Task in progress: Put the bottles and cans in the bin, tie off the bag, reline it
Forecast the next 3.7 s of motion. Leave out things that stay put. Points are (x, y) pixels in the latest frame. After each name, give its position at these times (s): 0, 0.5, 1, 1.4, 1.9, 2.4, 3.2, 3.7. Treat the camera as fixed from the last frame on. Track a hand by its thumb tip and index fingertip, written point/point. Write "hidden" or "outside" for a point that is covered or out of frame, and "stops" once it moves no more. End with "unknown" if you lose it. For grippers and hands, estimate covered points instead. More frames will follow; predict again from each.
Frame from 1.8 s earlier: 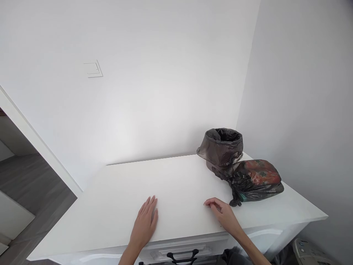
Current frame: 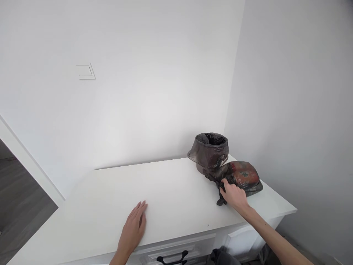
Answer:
black plastic trash bag: (242, 180) (213, 191) (179, 196) (179, 196) (180, 197) (183, 196) (178, 202) (182, 214)
left hand: (144, 215)/(148, 205) (145, 215)/(149, 205) (173, 219)/(169, 219) (165, 212)/(166, 217) (168, 213)/(166, 217) (172, 209)/(171, 206) (149, 215)/(146, 208) (168, 234)/(169, 245)
right hand: (223, 188)/(223, 183) (200, 204)/(199, 203) (178, 221)/(176, 219) (192, 209)/(192, 214) (181, 213)/(183, 217) (189, 219)/(186, 210) (204, 217)/(202, 216) (214, 240)/(207, 231)

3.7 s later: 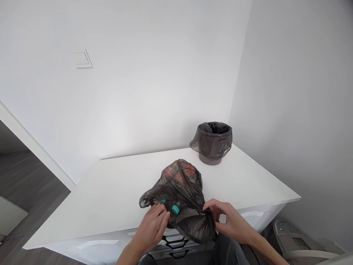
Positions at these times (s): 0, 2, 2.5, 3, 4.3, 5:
black plastic trash bag: (180, 199) (165, 198) stops
left hand: (167, 216)/(168, 226) (87, 164)/(81, 167) (96, 161)/(86, 166) (116, 191)/(112, 195) (151, 196)/(154, 193) (100, 205)/(96, 200)
right hand: (211, 222)/(204, 214) (211, 182)/(211, 182) stops

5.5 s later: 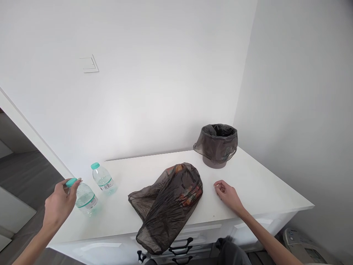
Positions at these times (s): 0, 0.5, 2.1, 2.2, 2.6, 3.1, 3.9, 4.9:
black plastic trash bag: (167, 204) (167, 204) (167, 204) (167, 204) (171, 203) (158, 205) stops
orange soda can: hidden hidden hidden hidden hidden (139, 217) (141, 212) (107, 206)
left hand: (80, 181)/(71, 182) (80, 184)/(63, 185) unknown
right hand: (216, 187)/(215, 187) (216, 187)/(215, 187) (213, 187)/(212, 185) (209, 190)/(206, 184) (199, 198)/(193, 189) (200, 203)/(195, 194) (203, 202)/(198, 194) (203, 202)/(198, 194)

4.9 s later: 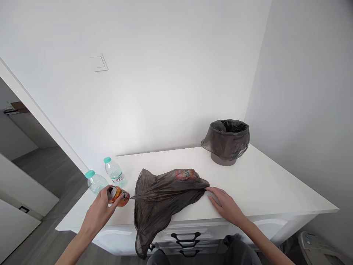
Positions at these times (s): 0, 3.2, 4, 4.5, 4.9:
black plastic trash bag: (165, 199) (170, 210) (191, 202) (192, 200) (195, 200)
orange soda can: (119, 197) (117, 188) stops
orange soda can: (185, 175) (167, 194) (136, 174) (132, 178) (130, 176)
left hand: (121, 195)/(113, 187) (166, 206)/(167, 192) (133, 181)/(137, 172) (141, 181)/(145, 173) (170, 192)/(168, 184)
right hand: (211, 197)/(206, 189) (214, 196)/(206, 189) (229, 189)/(224, 180) (228, 187)/(223, 178) (220, 208)/(210, 192)

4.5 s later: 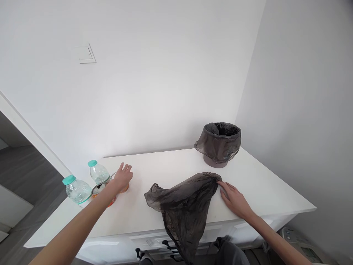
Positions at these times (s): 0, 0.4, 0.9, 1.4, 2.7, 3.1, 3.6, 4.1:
black plastic trash bag: (186, 205) (188, 207) (181, 211) (170, 207) (176, 214) (177, 214) (177, 201) (181, 200)
left hand: (132, 187)/(136, 178) (163, 199)/(161, 190) (155, 181)/(158, 165) (164, 202)/(165, 190) (156, 197)/(155, 186) (138, 249)/(160, 226) (151, 191)/(148, 187) (172, 198)/(173, 185)
right hand: (222, 191)/(217, 182) (215, 214)/(204, 198) (203, 262)/(190, 239) (217, 193)/(216, 182) (204, 225)/(196, 202) (223, 227)/(207, 213) (215, 197)/(212, 198) (193, 203)/(189, 189)

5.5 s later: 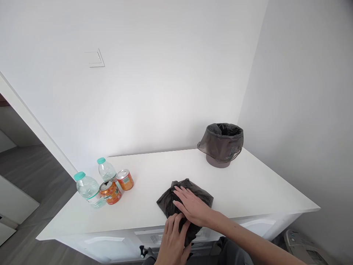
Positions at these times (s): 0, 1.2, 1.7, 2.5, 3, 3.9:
black plastic trash bag: (185, 206) (180, 204) (179, 207) (215, 196) (244, 180) (246, 180)
left hand: (183, 239)/(191, 222) (169, 210)/(171, 194) (159, 204)/(163, 193) (158, 205)/(161, 194) (159, 204)/(161, 193) (157, 201)/(156, 191)
right hand: (176, 204)/(174, 192) (180, 207)/(175, 192) (182, 199)/(181, 187) (221, 194)/(218, 187) (234, 171)/(237, 162) (210, 197)/(205, 188)

